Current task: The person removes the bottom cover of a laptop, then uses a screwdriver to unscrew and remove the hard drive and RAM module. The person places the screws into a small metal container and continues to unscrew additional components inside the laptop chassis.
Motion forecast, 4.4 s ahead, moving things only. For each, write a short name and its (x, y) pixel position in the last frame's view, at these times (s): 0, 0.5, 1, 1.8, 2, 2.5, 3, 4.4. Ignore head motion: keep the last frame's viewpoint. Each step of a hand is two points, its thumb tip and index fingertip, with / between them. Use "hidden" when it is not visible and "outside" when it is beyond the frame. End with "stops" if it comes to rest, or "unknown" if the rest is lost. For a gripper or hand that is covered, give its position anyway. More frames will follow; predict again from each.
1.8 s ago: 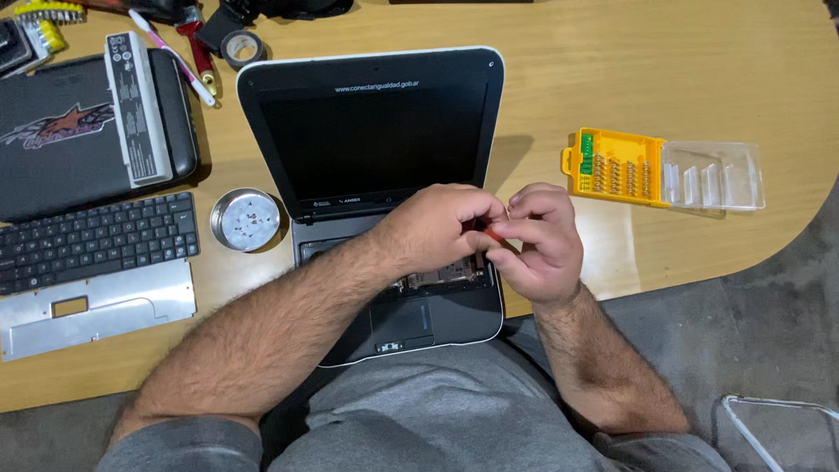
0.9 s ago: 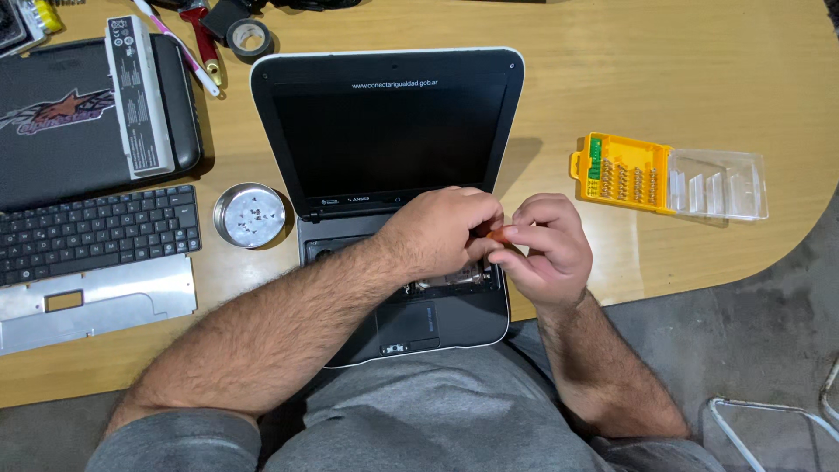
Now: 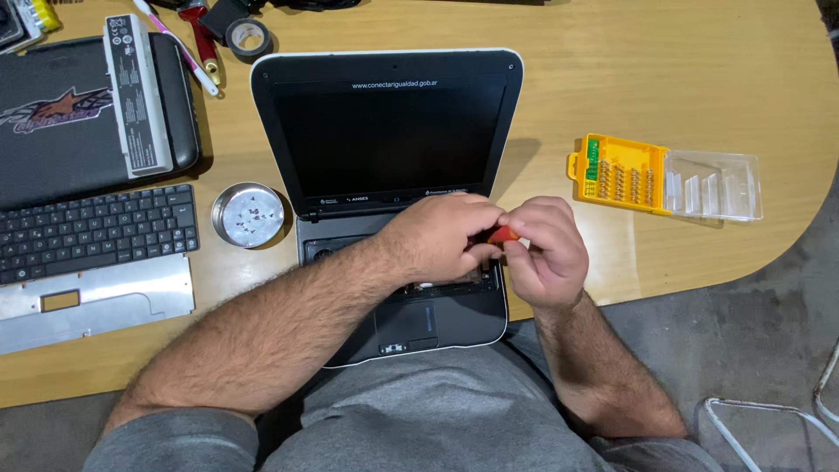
left hand: (499, 251)/(492, 236) (497, 246)/(491, 231) (493, 248)/(492, 228) (423, 257)/(415, 253) (423, 257)/(419, 249) (421, 258)/(421, 247) (428, 260)/(433, 239) (227, 209)/(233, 196)
right hand: (503, 238)/(503, 225) (502, 237)/(507, 228) (503, 236)/(505, 226) (498, 239)/(511, 219) (505, 231)/(516, 210) (512, 228)/(527, 198) (508, 243)/(526, 220) (513, 238)/(537, 229)

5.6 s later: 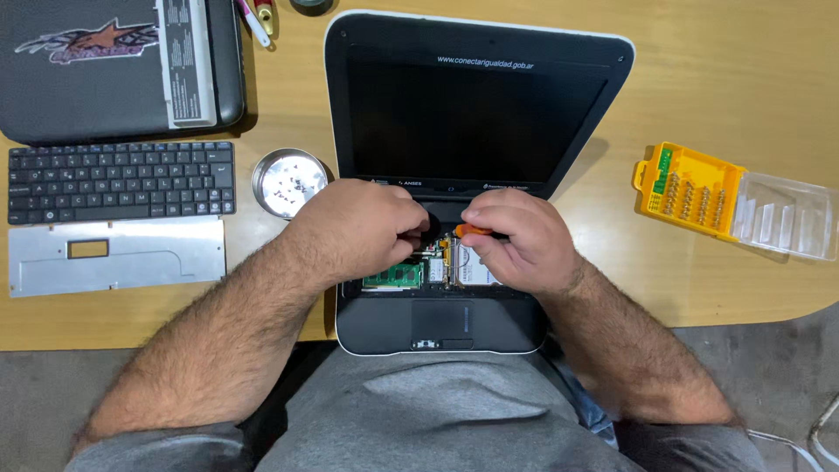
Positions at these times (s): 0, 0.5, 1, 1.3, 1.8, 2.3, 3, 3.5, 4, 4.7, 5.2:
left hand: (410, 243)/(414, 230) (432, 241)/(437, 228) (458, 234)/(452, 234) (463, 241)/(453, 231) (466, 246)/(461, 235) (465, 251)/(458, 228) (467, 245)/(461, 229) (459, 242)/(461, 237) (452, 241)/(448, 226) (417, 237)/(423, 224) (417, 240)/(425, 226)
right hand: (467, 236)/(465, 216) (468, 251)/(455, 234) (472, 244)/(444, 233) (469, 249)/(455, 224) (469, 237)/(458, 231) (463, 251)/(464, 234) (468, 250)/(461, 237) (477, 237)/(458, 235) (472, 233)/(464, 224) (473, 239)/(463, 226) (464, 236)/(457, 213)

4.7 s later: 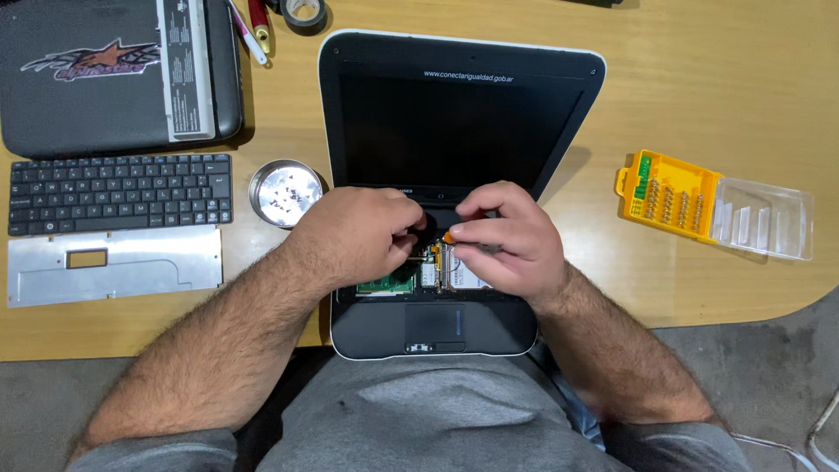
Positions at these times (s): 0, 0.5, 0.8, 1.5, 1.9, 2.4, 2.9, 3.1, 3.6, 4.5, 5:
orange-handled screwdriver: (452, 237) (458, 235) (468, 232) (468, 232) (478, 231) (486, 225) (490, 221) (494, 221) (515, 242) (455, 277) (450, 275)
left hand: (410, 241)/(416, 229) (410, 243)/(418, 231) (409, 243)/(416, 232) (411, 245)/(416, 230) (436, 255)/(438, 238) (418, 234)/(415, 228) (273, 190)/(276, 184) (278, 193)/(281, 184) (324, 211)/(324, 211) (396, 251)/(395, 248) (402, 261)/(400, 256)
right hand: (463, 241)/(453, 228) (455, 238)/(448, 216) (470, 231)/(465, 210) (468, 229)/(461, 212) (480, 230)/(484, 210) (486, 224)/(494, 204) (487, 219)/(497, 200) (493, 216)/(502, 198) (488, 237)/(488, 231) (442, 271)/(456, 271) (440, 275)/(456, 271)

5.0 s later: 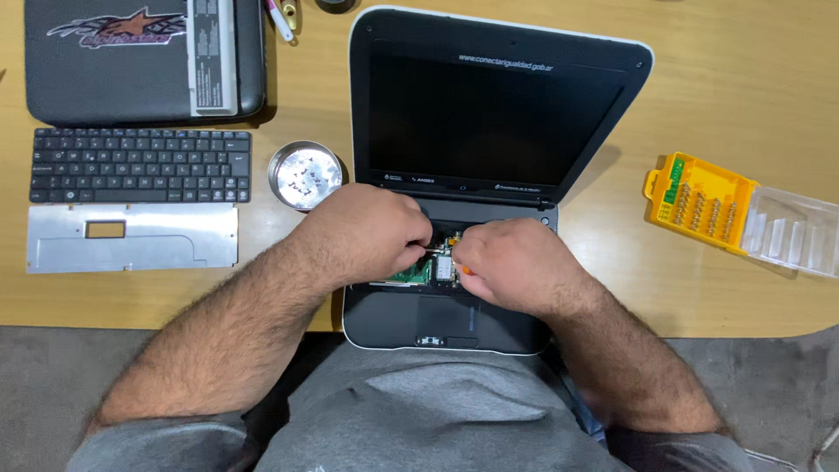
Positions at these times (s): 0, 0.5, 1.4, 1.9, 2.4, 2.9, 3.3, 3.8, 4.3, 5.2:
orange-handled screwdriver: (465, 269) (465, 272) (495, 260) (520, 244) (532, 238) (485, 267) (479, 272) (480, 289) (464, 280) (461, 274)
left hand: (418, 251)/(416, 247) (419, 248)/(415, 245) (437, 258)/(441, 245) (441, 237)/(438, 232) (437, 240)/(444, 221) (432, 259)/(425, 251) (434, 257)/(426, 252) (438, 260)/(430, 253) (455, 279)/(434, 265) (479, 291)/(460, 273)
right hand: (456, 268)/(472, 265) (455, 269)/(470, 263) (468, 249)/(475, 256) (492, 240)/(488, 238) (526, 244)/(520, 217) (476, 278)/(467, 257) (470, 288)/(459, 265) (485, 307)/(447, 280) (471, 297)/(464, 285) (478, 295)/(464, 281)

